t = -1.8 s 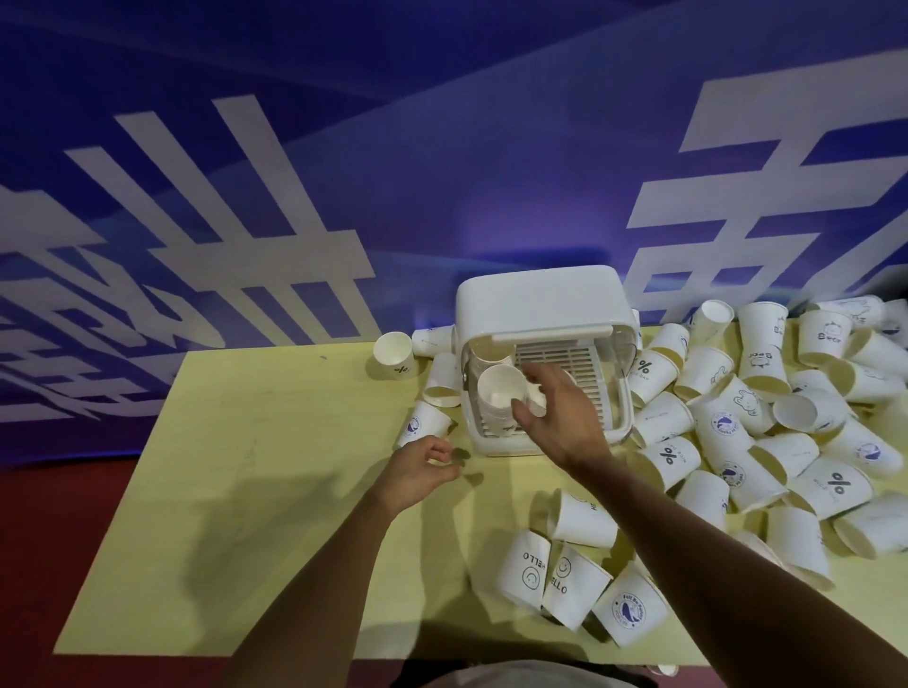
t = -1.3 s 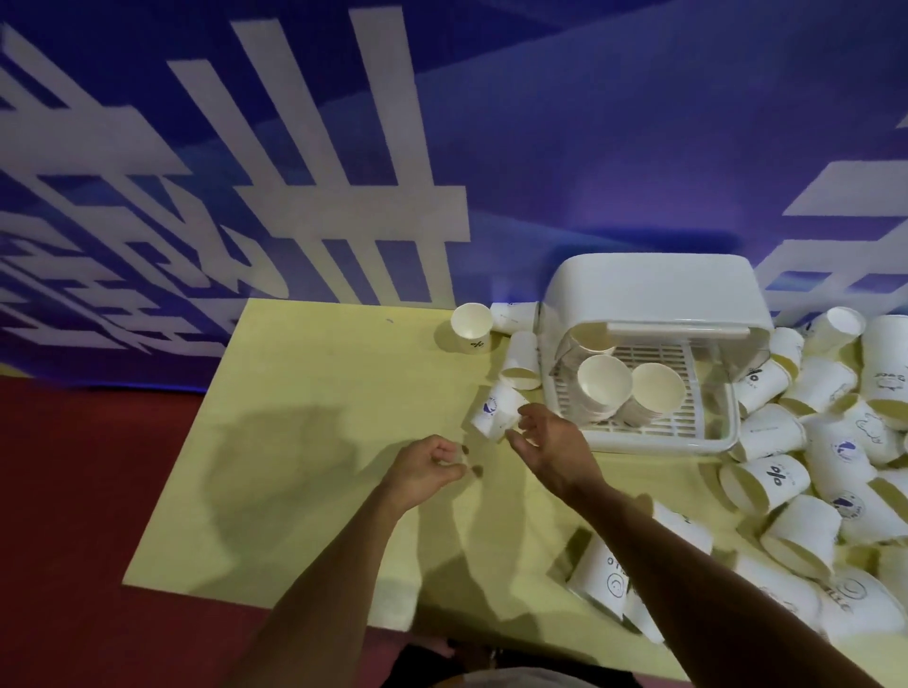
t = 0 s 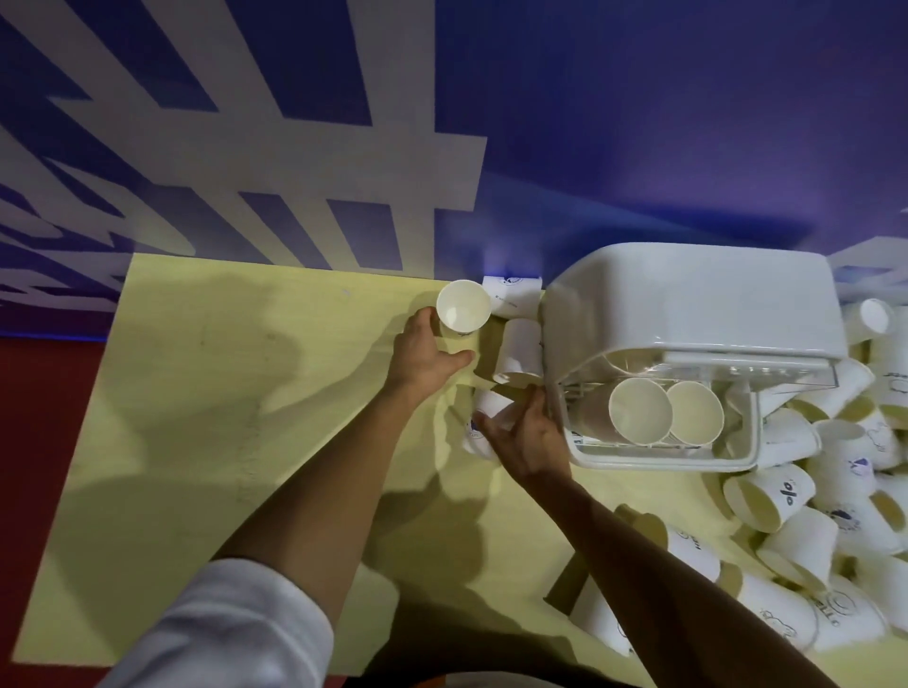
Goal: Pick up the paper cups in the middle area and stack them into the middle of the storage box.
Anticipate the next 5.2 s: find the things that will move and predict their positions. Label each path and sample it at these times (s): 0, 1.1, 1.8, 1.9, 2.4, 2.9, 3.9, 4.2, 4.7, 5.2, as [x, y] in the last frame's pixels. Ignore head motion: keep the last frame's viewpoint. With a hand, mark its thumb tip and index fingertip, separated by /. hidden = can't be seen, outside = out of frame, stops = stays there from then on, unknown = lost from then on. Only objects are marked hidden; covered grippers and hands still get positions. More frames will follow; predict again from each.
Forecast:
paper cup with blue logo: [490, 421] [521, 469] [803, 467] [801, 450] [735, 432] [725, 437] hidden hidden hidden hidden
paper cup with percent sign: [463, 308] [438, 412] [592, 483] [596, 482] [584, 486] [617, 495] [746, 405] [702, 404] [692, 414] [699, 412]
left hand: [476, 355]/[437, 317] [464, 434]/[426, 389] [628, 525]/[599, 463] [629, 527]/[605, 462] [616, 531]/[589, 470] [667, 541]/[626, 482] [671, 508]/[639, 475] [638, 503]/[614, 481] [622, 508]/[603, 491] [544, 479]/[522, 464]
right hand: [479, 411]/[523, 389] [508, 486]/[536, 437] [765, 484]/[834, 438] [764, 470]/[830, 424] [710, 459]/[751, 402] [711, 491]/[713, 469] [772, 465]/[819, 416] [730, 456]/[772, 411] [716, 464]/[728, 424] [591, 482]/[589, 445]

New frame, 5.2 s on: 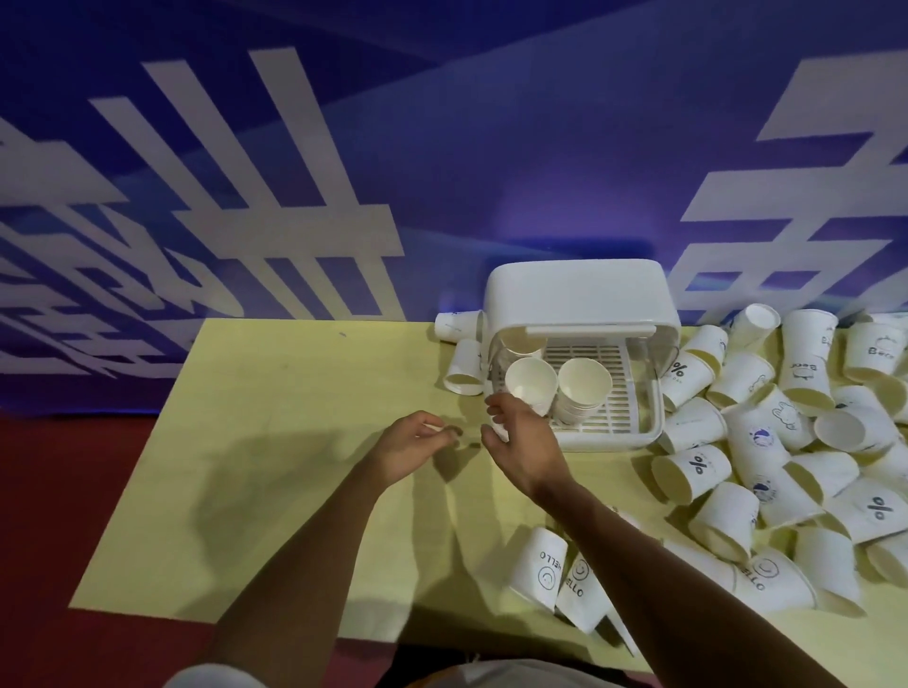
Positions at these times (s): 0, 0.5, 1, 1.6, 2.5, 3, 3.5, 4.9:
white printed paper cup: [464, 366] [464, 366] [464, 366] [457, 364] [441, 355] [563, 365] [605, 384] [584, 384]
paper cup with blue print: [457, 326] [457, 326] [457, 326] [455, 325] [401, 336] [459, 351] [501, 400] [610, 370]
left hand: [457, 433]/[447, 430] [424, 391]/[417, 390] [443, 353]/[428, 344] [446, 342]/[445, 315] [403, 348]/[403, 360] [461, 377]/[457, 360] [505, 436]/[491, 397] [558, 458]/[544, 436]
right hand: [486, 427]/[487, 403] [426, 414]/[453, 400] [424, 370]/[444, 385] [442, 364]/[467, 384] [431, 368]/[455, 370] [561, 376]/[595, 365] [592, 407]/[631, 354] [598, 388]/[627, 343]

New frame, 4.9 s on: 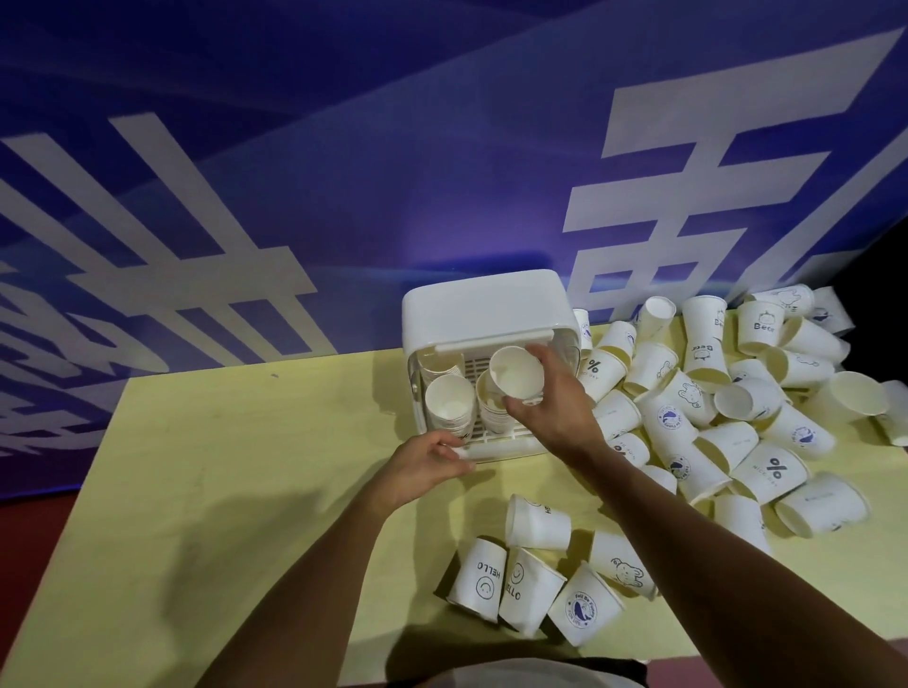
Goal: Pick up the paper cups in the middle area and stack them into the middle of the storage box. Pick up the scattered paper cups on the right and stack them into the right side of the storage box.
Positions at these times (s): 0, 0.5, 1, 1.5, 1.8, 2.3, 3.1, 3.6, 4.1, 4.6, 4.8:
paper cup with blue print: [515, 376] [500, 390] [500, 390] [500, 390] [500, 390] hidden hidden hidden hidden hidden hidden
white paper cup: [538, 525] [538, 525] [527, 522] [522, 507] [530, 445] [510, 367] [501, 389] hidden hidden hidden hidden
HELLO smiley paper cup: [478, 577] [478, 577] [478, 577] [477, 573] [465, 499] [460, 477] [469, 458] [514, 395] [515, 389] [502, 383] [502, 383]
left hand: [477, 467]/[467, 448] [472, 485]/[463, 469] [491, 550]/[476, 518] [494, 560]/[480, 526] [468, 480]/[459, 466] [455, 452]/[447, 445] [447, 445]/[452, 452] [453, 434]/[459, 442] [450, 457]/[453, 464] [452, 470]/[454, 475] [471, 485]/[466, 487]
right hand: [502, 395]/[523, 349] [517, 435]/[535, 397] [527, 526]/[529, 481] [522, 533]/[527, 485] [525, 463]/[538, 423] [499, 392]/[526, 351] [492, 446]/[504, 433] [510, 414]/[541, 372] [514, 414]/[519, 350] [497, 403]/[519, 348] [508, 406]/[530, 354]

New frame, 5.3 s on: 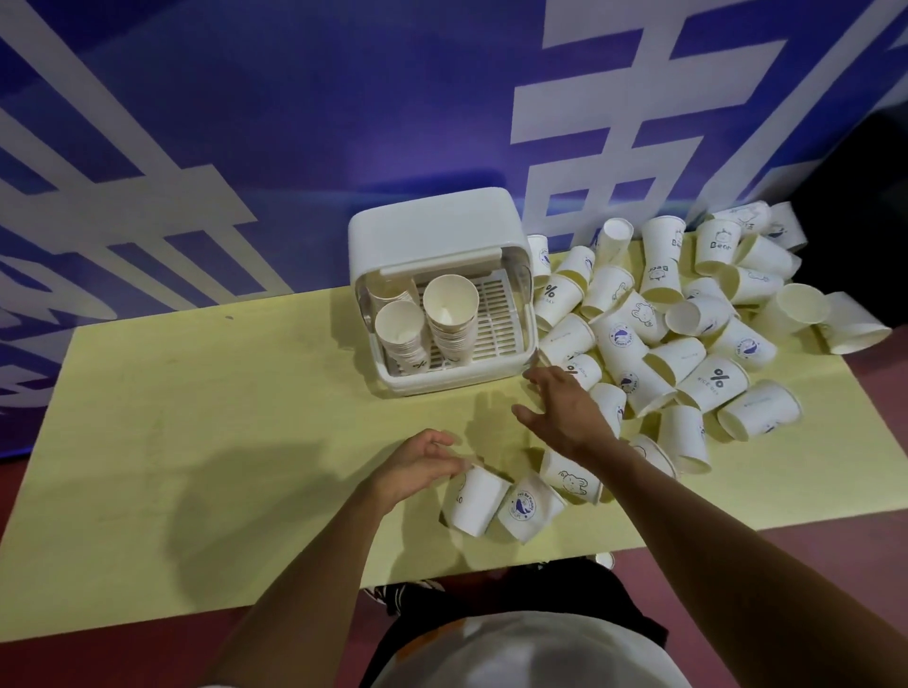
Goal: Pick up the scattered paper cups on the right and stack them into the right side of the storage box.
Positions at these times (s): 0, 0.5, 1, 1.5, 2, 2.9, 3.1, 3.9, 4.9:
HELLO smiley paper cup: [477, 501] [484, 501] [487, 486] [436, 452] [421, 429] [434, 412] [443, 412] [470, 418] [505, 370]
paper cup with blue whale logo: [529, 508] [529, 508] [529, 508] [492, 459] [463, 354] [494, 328] [504, 315] [493, 328] [505, 315]
left hand: [470, 463]/[457, 445] [502, 508]/[472, 457] [498, 489]/[470, 451] [445, 453]/[425, 429] [430, 429]/[418, 395] [442, 411]/[427, 385] [450, 412]/[436, 386] [474, 422]/[465, 402] [515, 376]/[501, 361]
right hand: [515, 408]/[526, 374] [533, 442]/[537, 411] [553, 522]/[522, 452] [509, 473]/[507, 429] [455, 360]/[467, 278] [480, 350]/[493, 293] [493, 335]/[505, 288] [486, 351]/[484, 304] [505, 354]/[516, 339]

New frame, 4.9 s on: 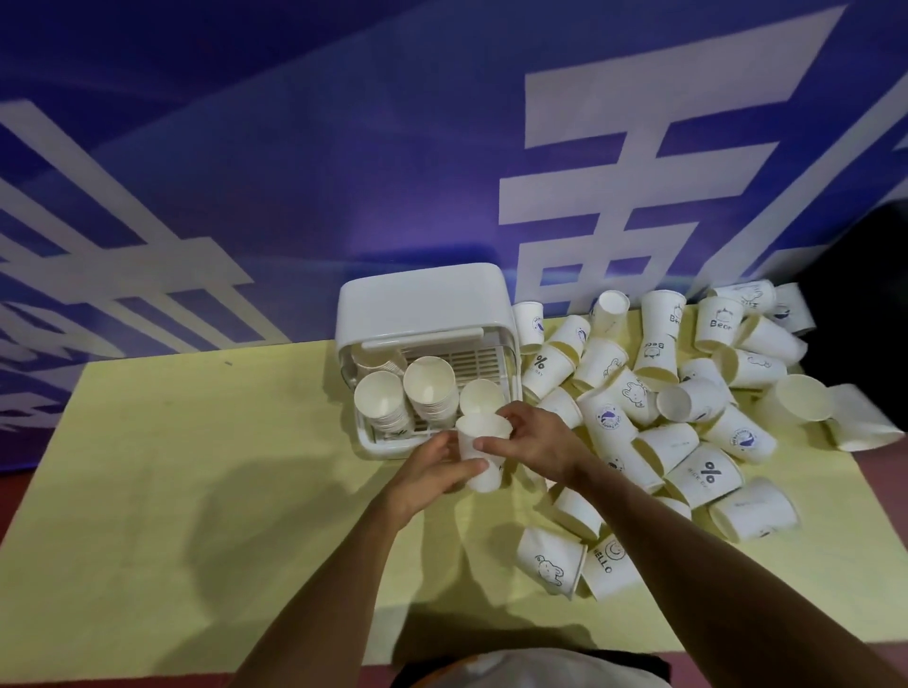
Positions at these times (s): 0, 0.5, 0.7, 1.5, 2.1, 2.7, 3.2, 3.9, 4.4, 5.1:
HELLO smiley paper cup: [430, 383] [430, 383] [430, 383] [427, 380] [428, 356] stops
HELLO smiley paper cup: [482, 450] [486, 388] [483, 394] hidden hidden [482, 393] stops
paper cup with dog drawing: [550, 560] [550, 560] [550, 560] [550, 560] [550, 560] [550, 560] [550, 560] [544, 548] [447, 459] [434, 401]
paper cup with percent sign: [552, 458] [552, 458] [552, 458] [552, 458] [552, 458] [552, 458] [552, 458] [540, 460] [520, 463] [502, 396]
left hand: [487, 464]/[477, 442] [469, 470]/[465, 458] [463, 471]/[458, 462] [436, 469]/[429, 468] [424, 474]/[420, 467] [435, 478]/[433, 469] [515, 523]/[508, 498] [541, 580]/[532, 524] [461, 478]/[440, 453] [453, 423]/[423, 393]
right hand: [477, 442]/[493, 421] [478, 407]/[496, 364] [477, 414]/[492, 369] [426, 413]/[439, 366] [420, 372]/[440, 364] [447, 400]/[471, 359] [545, 467]/[565, 431] [575, 474]/[543, 442] [529, 485]/[521, 437] [495, 422]/[516, 386]

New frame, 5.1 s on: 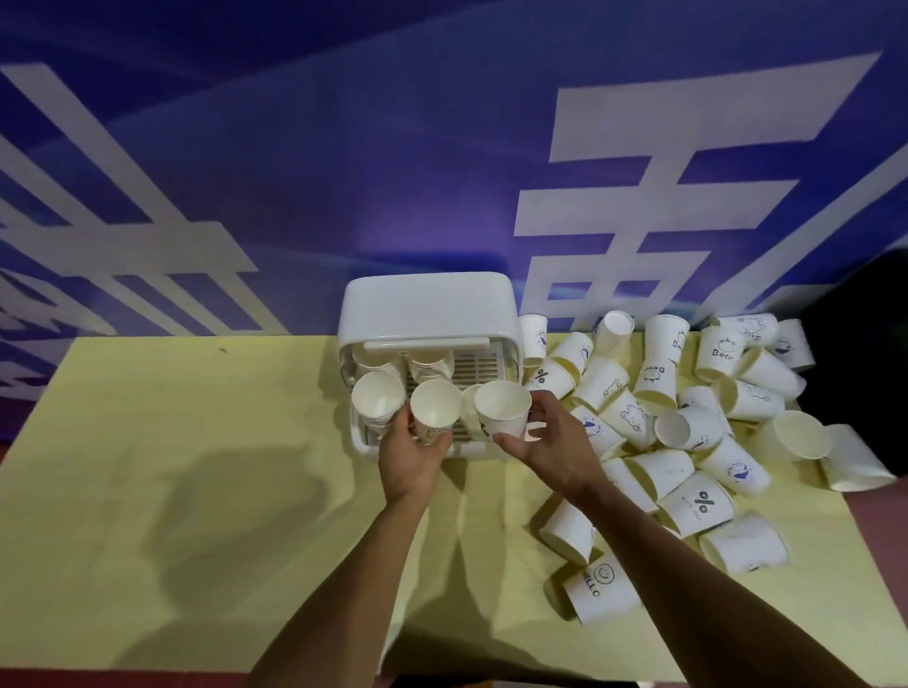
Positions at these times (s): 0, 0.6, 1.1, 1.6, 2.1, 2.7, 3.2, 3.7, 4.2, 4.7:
paper cup with percent sign: [502, 409] [496, 405] [451, 394] [434, 412] [433, 415] [444, 419] stops
paper cup with blue logo: [569, 531] [569, 531] [569, 531] [569, 531] [569, 531] [569, 531] [582, 521] [520, 458] [459, 431] [424, 426]
paper cup with blue logo: [629, 485] [629, 485] [629, 485] [629, 485] [629, 485] [621, 485] [614, 484] [578, 464] [526, 414] [491, 397]
left hand: [451, 432]/[422, 399] [451, 433]/[420, 409] [426, 455]/[413, 434] [411, 478]/[408, 465] [411, 490]/[406, 479] [541, 523]/[522, 504] [598, 525]/[558, 489] [529, 459]/[493, 424] [464, 437]/[424, 419] [439, 448]/[398, 414]
right hand: [495, 435]/[518, 400] [489, 432]/[512, 395] [441, 422]/[465, 384] [433, 438]/[446, 388] [432, 439]/[438, 416] [591, 486]/[593, 469] [610, 512]/[649, 496] [581, 483]/[610, 462] [525, 439]/[552, 396] [487, 427]/[494, 373]

